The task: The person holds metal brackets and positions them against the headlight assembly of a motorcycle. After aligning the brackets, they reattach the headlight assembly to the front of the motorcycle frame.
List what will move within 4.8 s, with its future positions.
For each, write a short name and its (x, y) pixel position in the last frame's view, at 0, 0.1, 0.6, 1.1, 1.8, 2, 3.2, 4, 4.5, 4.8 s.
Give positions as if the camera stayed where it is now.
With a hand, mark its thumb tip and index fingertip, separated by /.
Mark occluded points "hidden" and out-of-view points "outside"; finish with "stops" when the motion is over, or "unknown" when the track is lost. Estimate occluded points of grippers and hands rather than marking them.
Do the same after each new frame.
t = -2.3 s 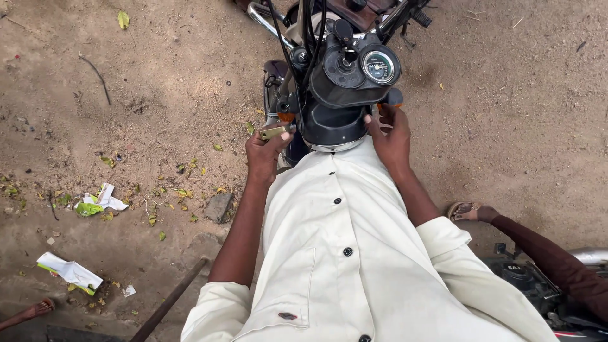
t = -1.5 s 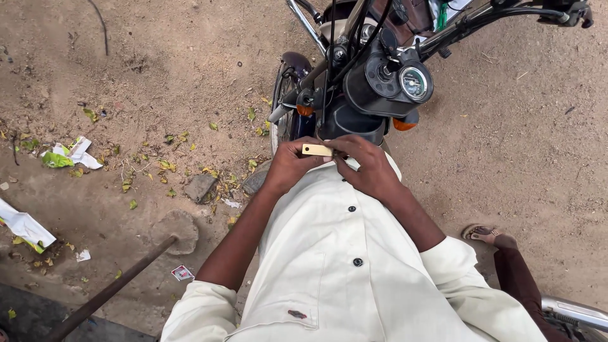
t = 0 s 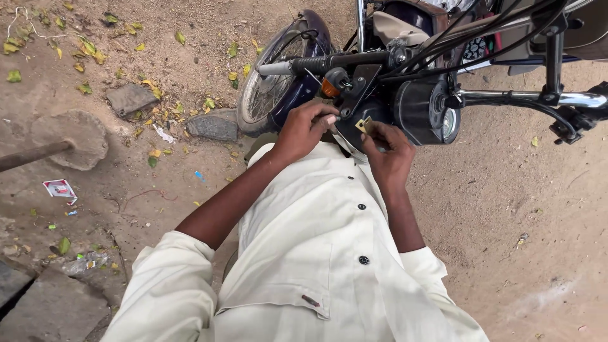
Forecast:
brass-coloured L-shaped metal bracket: (363, 124) (361, 125) (359, 124) (365, 118) (368, 114) (366, 113) (369, 119) (371, 126) stops
left hand: (336, 121)/(339, 113) (341, 123)/(342, 115) (331, 105)/(333, 110) (339, 101)/(342, 110) (350, 98)/(351, 109) (352, 100)/(352, 111) (363, 112)/(357, 118) (364, 115)/(357, 116) (365, 121)/(362, 121) (366, 121)/(363, 121)
right hand: (365, 136)/(370, 124) (364, 135)/(370, 122) (364, 132)/(367, 117) (367, 129)/(372, 113) (367, 124)/(374, 108) (366, 124)/(371, 108) (364, 132)/(371, 118) (365, 136)/(372, 124) stops

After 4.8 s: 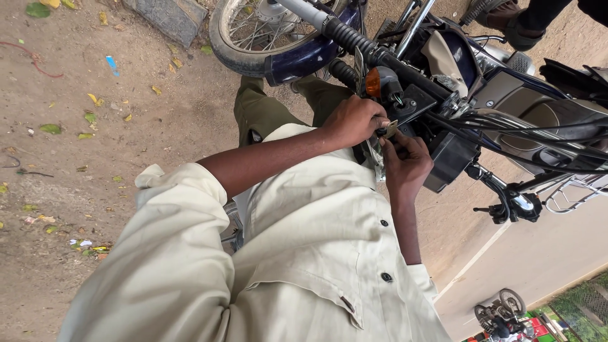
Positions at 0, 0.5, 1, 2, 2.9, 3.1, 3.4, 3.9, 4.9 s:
brass-coloured L-shaped metal bracket: (389, 129) (387, 128) (385, 124) (379, 117) (379, 109) (378, 108) (371, 111) (366, 118) (364, 107)
left hand: (389, 123)/(383, 121) (380, 120)/(380, 120) (375, 121)/(381, 120) (375, 115)/(379, 109) (372, 110)/(382, 106) (370, 106)/(372, 101) (363, 109)/(369, 105) (357, 109)/(374, 108) (360, 105)/(373, 100)
right hand: (383, 140)/(394, 131) (380, 139)/(394, 130) (381, 136)/(392, 134) (358, 153)/(405, 122) (362, 141)/(409, 105) (363, 142)/(408, 107) (362, 142)/(404, 105) (357, 139)/(403, 102) (365, 136)/(393, 117)

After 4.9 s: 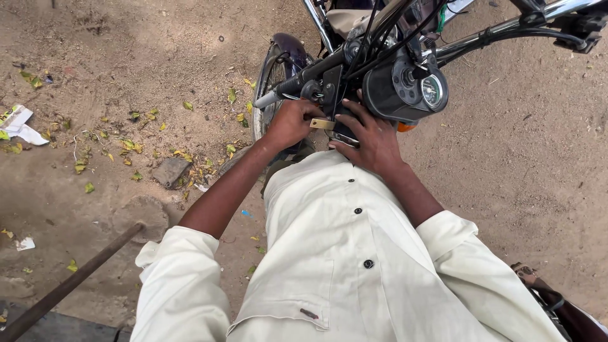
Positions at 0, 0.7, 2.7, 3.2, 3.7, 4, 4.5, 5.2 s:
brass-coloured L-shaped metal bracket: (322, 124) (331, 113) hidden hidden hidden (330, 114) (337, 99) (332, 87)
right hand: (333, 145)/(339, 117) (340, 122)/(343, 107) unknown

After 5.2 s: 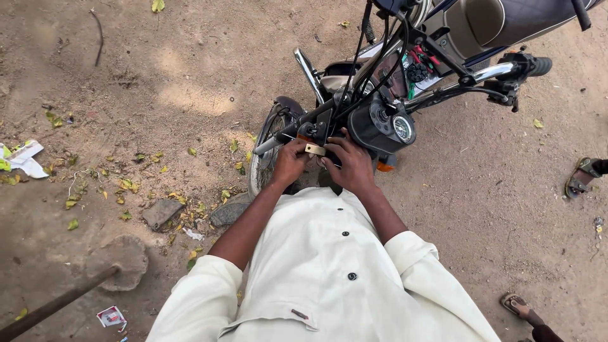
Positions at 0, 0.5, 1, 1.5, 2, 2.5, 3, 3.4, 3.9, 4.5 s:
brass-coloured L-shaped metal bracket: (315, 149) (319, 143) (333, 151) (330, 138) stops
left hand: (313, 156)/(317, 146) (326, 149)/(321, 142) (326, 151)/(321, 151) (312, 142)/(292, 136) (349, 152)/(307, 145) (349, 154)/(307, 147) (351, 157)/(304, 153) (352, 158)/(304, 155) (351, 151)/(306, 150) (352, 150)/(308, 147)
right hand: (324, 160)/(327, 145) (350, 182)/(378, 150) (362, 183)/(376, 152) (387, 174)/(386, 168) (356, 157)/(349, 165) (358, 158)/(352, 164) (363, 162)/(358, 163) (363, 163)/(359, 159) (372, 158)/(368, 155) (372, 154)/(366, 154)

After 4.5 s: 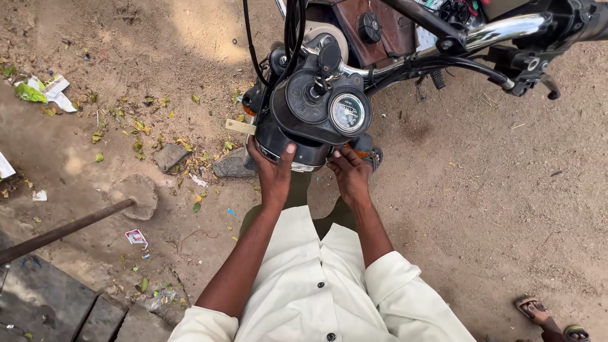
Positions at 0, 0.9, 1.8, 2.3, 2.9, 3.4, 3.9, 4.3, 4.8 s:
brass-coloured L-shaped metal bracket: hidden hidden hidden outside (518, 112) (418, 208) (376, 207) (377, 213) (374, 217)
small metal bolt: hidden hidden (342, 187) (478, 184) (472, 141) (374, 203) (356, 238) (376, 250) (346, 228)
left hand: (291, 148)/(254, 132) (291, 148)/(254, 134) (346, 199)/(353, 181) (480, 191)/(489, 176) (480, 152)/(480, 134) (380, 212)/(381, 198) (364, 236)/(355, 228) (384, 242)/(369, 245) (353, 230)/(356, 221)
right hand: (339, 150)/(334, 149) (339, 151)/(338, 145) (353, 187)/(361, 175) outside (518, 127)/(510, 118) (447, 205)/(420, 186) (391, 210)/(379, 201) (402, 215)/(379, 205) (401, 235)/(386, 202)

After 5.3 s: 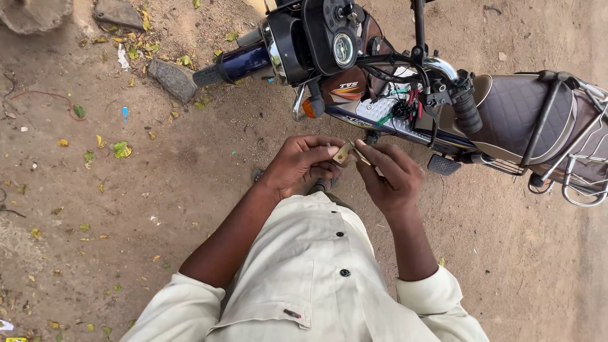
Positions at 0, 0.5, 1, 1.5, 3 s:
brass-coloured L-shaped metal bracket: (348, 152) (362, 148) (364, 148) (341, 165) (316, 132)
small metal bolt: (324, 146) (344, 154) (334, 146) (324, 160) hidden
left hand: (330, 150)/(337, 145) (348, 163)/(346, 149) (339, 155)/(333, 147) (326, 164)/(337, 136) (313, 123)/(326, 111)
right hand: (362, 160)/(359, 143) (364, 151)/(372, 147) (362, 153)/(369, 147) (349, 172)/(346, 160) (332, 132)/(334, 126)

